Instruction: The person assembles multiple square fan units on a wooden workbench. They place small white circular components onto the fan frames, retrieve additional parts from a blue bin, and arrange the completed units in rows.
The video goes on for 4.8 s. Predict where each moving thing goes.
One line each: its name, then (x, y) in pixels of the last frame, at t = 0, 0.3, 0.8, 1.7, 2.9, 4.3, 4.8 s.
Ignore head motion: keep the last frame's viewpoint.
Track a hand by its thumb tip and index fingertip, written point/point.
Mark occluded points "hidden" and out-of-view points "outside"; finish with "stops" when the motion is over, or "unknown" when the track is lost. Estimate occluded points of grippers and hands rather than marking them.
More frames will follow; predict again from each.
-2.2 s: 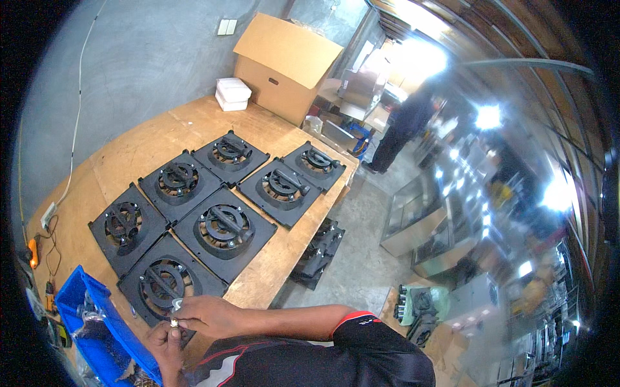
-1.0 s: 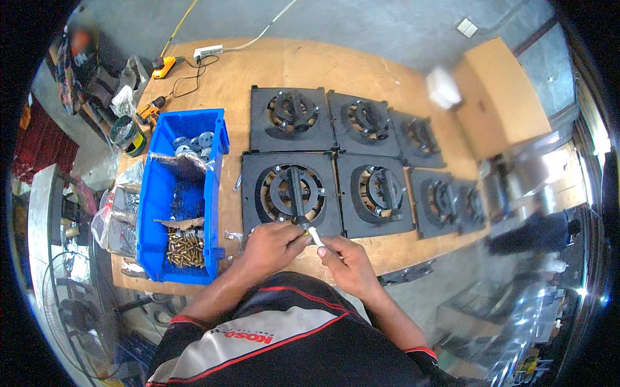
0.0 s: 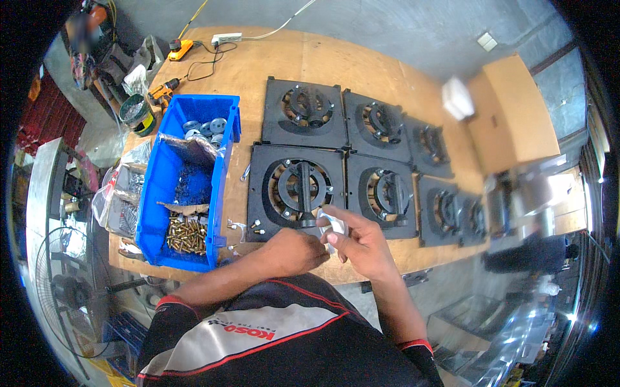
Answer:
white thread seal tape roll: (334, 229) (327, 218) (315, 249) hidden hidden (346, 236) (343, 244)
small brass fitting: (326, 253) (330, 259) (304, 230) (300, 222) (313, 216) (347, 229) (334, 246)
left hand: (320, 259)/(314, 253) (323, 268)/(317, 260) (302, 239)/(298, 233) (296, 230)/(296, 224) (308, 216)/(302, 208) (344, 230)/(342, 224) (334, 251)/(332, 240)
right hand: (326, 239)/(322, 212) (323, 231)/(317, 204) (311, 247)/(307, 238) (307, 230)/(309, 230) (320, 226)/(319, 226) (333, 242)/(339, 233) (331, 252)/(333, 250)

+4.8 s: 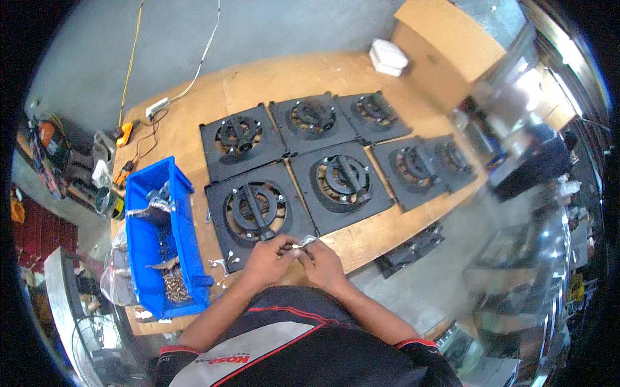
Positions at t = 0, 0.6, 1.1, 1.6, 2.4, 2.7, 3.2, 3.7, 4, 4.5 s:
white thread seal tape roll: (308, 242) (344, 259) (351, 234) (355, 230) (359, 231) (359, 231) (334, 233) (287, 261) (280, 266) (272, 267)
small brass fitting: (294, 247) (249, 244) (226, 286) (234, 282) (238, 280) stops
left hand: (298, 252)/(295, 242) (252, 245)/(248, 242) (232, 281)/(229, 284) (237, 281)/(232, 282) (234, 280)/(227, 276) (225, 271)/(221, 266) (187, 300)/(186, 292) (191, 297)/(187, 293) (192, 295)/(188, 292) (190, 292)/(187, 284)
right hand: (299, 254)/(303, 251) (338, 264)/(339, 262) (346, 242)/(349, 241) (353, 238)/(355, 236) (354, 237)/(356, 236) (354, 237)/(356, 236) (331, 241)/(332, 241) (288, 267)/(285, 266) (281, 271)/(279, 269) (272, 275)/(270, 274)

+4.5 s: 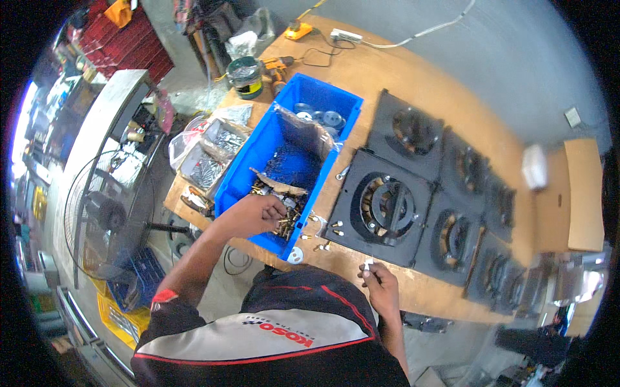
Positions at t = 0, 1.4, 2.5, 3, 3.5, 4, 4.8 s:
white thread seal tape roll: (368, 266) (383, 239) (396, 250) (391, 242) (377, 242) (374, 244) (391, 260)
small brass fitting: (282, 219) (368, 256) (367, 279) (368, 244) (369, 226) (372, 228) (379, 245)
left hand: (277, 229)/(280, 218) (361, 256)/(373, 249) (358, 283)/(361, 260) (362, 245)/(357, 231) (366, 231)/(360, 220) (368, 231)/(364, 222) (373, 245)/(378, 239)
right hand: (364, 273)/(361, 269) (364, 265)/(369, 250) (375, 278)/(371, 263) (369, 256)/(375, 242) (366, 250)/(382, 226) (361, 253)/(386, 229) (381, 274)/(399, 237)

